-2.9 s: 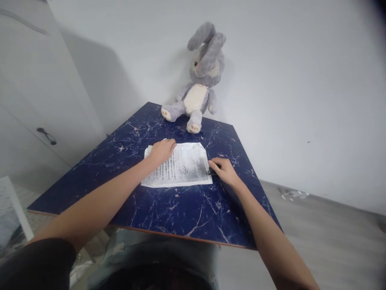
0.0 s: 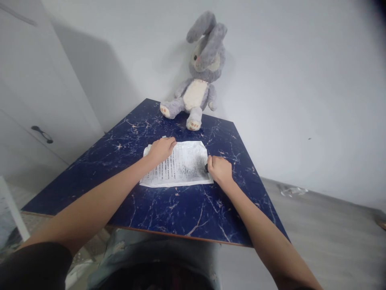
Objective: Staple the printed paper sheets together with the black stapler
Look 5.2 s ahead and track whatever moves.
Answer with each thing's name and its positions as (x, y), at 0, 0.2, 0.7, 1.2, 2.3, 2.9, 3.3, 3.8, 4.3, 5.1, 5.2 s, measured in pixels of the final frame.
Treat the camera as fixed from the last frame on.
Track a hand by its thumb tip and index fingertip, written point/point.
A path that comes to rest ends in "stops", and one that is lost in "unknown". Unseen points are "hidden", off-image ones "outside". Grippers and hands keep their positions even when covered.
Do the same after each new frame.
black stapler with orange button: (207, 168) (207, 167) (224, 166) (216, 167) (201, 159) (203, 163) (200, 166) (199, 165) (197, 161) (203, 163) (203, 165)
left hand: (174, 143)/(174, 146) (174, 143)/(174, 146) (175, 145)/(174, 147) (187, 164)/(190, 155) (182, 157)/(187, 155) (183, 154)/(188, 154) (184, 152)/(188, 154) (183, 146)/(187, 148) (181, 145)/(186, 151) (195, 167)/(198, 157) (196, 169)/(199, 159)
right hand: (210, 157)/(211, 165) (209, 158)/(211, 166) (204, 161)/(207, 166) (213, 171)/(212, 167) (208, 165)/(205, 156) (216, 168)/(204, 159) (213, 173)/(201, 161) (202, 172)/(196, 158) (203, 169)/(191, 164) (206, 166)/(205, 157) (203, 169)/(202, 162)

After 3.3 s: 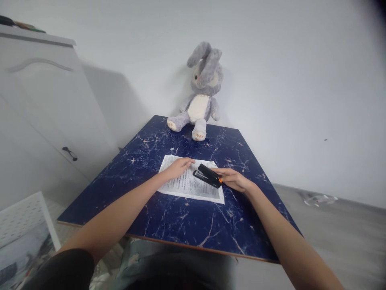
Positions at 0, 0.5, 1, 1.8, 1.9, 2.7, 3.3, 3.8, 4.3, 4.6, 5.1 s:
left hand: (191, 163)/(196, 164) (190, 157)/(195, 159) (188, 156)/(194, 161) (203, 177)/(205, 167) (204, 178)/(206, 169) (179, 150)/(179, 149) (171, 154)/(176, 154) (181, 150)/(182, 150) (191, 161)/(194, 159) (195, 166)/(196, 164) (197, 173)/(198, 170)
right hand: (221, 182)/(209, 171) (211, 182)/(203, 168) (211, 178)/(199, 174) (214, 175)/(211, 167) (211, 179)/(208, 172) (227, 163)/(223, 162) (231, 164)/(228, 162) (208, 175)/(207, 165) (208, 176)/(206, 166) stops

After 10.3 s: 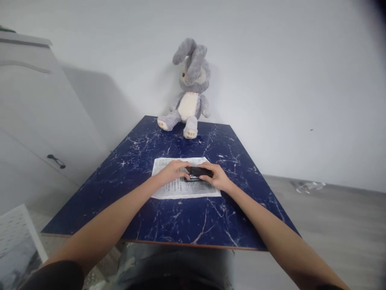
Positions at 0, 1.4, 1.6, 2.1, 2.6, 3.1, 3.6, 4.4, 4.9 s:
black stapler with orange button: (198, 173) (202, 177) (215, 184) (231, 189) (231, 189) (231, 189) (231, 189) (209, 176) (223, 163)
printed paper sheets: (185, 179) (187, 181) (201, 188) (215, 191) (215, 191) (215, 191) (215, 191) (193, 176) (191, 174)
small strip of staples: hidden hidden hidden hidden (218, 157) (147, 148) (143, 155) stops
left hand: (190, 176)/(192, 170) (179, 162)/(182, 162) (179, 162)/(182, 163) (181, 163)/(183, 164) (185, 168)/(187, 170) (185, 167)/(187, 167) (183, 164)/(187, 164) (167, 153)/(171, 154) (170, 153)/(173, 155)
right hand: (199, 176)/(196, 169) (203, 182)/(201, 177) (218, 191)/(213, 185) (227, 166)/(228, 169) (221, 157)/(216, 158) (150, 151)/(149, 152) (151, 154)/(149, 155) (209, 178)/(209, 174) (223, 162)/(224, 162)

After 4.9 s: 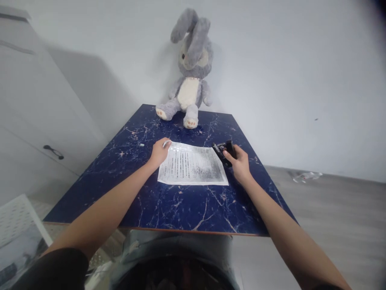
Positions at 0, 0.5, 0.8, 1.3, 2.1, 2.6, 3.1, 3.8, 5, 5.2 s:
black stapler with orange button: (226, 152) (223, 152) (221, 153) (223, 156) (230, 153) (228, 163) (225, 171) (224, 182) (230, 184) (229, 184)
printed paper sheets: (191, 164) (192, 164) (192, 164) (189, 161) (188, 156) (185, 153) (186, 157) (188, 160) stops
left hand: (170, 142)/(172, 144) (172, 141)/(173, 143) (174, 144)/(173, 143) (171, 145)/(170, 138) (196, 169)/(195, 172) (190, 157)/(192, 157) (197, 172)/(205, 169) (199, 176)/(209, 174) (207, 183)/(219, 182) (206, 183)/(218, 182)
right hand: (225, 151)/(226, 152) (222, 154)/(223, 152) (221, 154)/(223, 153) (222, 156)/(225, 154) (227, 153)/(231, 153) (222, 161)/(220, 161) (220, 171)/(223, 171) (217, 176)/(236, 181) (225, 177)/(241, 182) (223, 176)/(241, 181)

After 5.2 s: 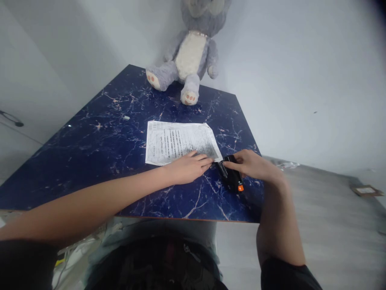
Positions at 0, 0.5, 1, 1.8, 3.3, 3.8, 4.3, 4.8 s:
black stapler with orange button: (230, 174) (229, 171) (230, 172) (228, 172) (227, 172) (233, 171) (234, 165) (234, 165)
left hand: (201, 169)/(213, 169) (202, 171)/(213, 171) (202, 170)/(212, 169) (203, 169)/(211, 167) (201, 170)/(212, 165) (200, 168)/(209, 166) (201, 168)/(209, 162) (201, 171)/(203, 173)
right hand: (222, 164)/(240, 170) (221, 157)/(239, 166) (221, 148)/(227, 155) (220, 147)/(225, 155) (215, 150)/(213, 153) (231, 157)/(234, 154) (229, 144)/(233, 147) (224, 144)/(229, 148)

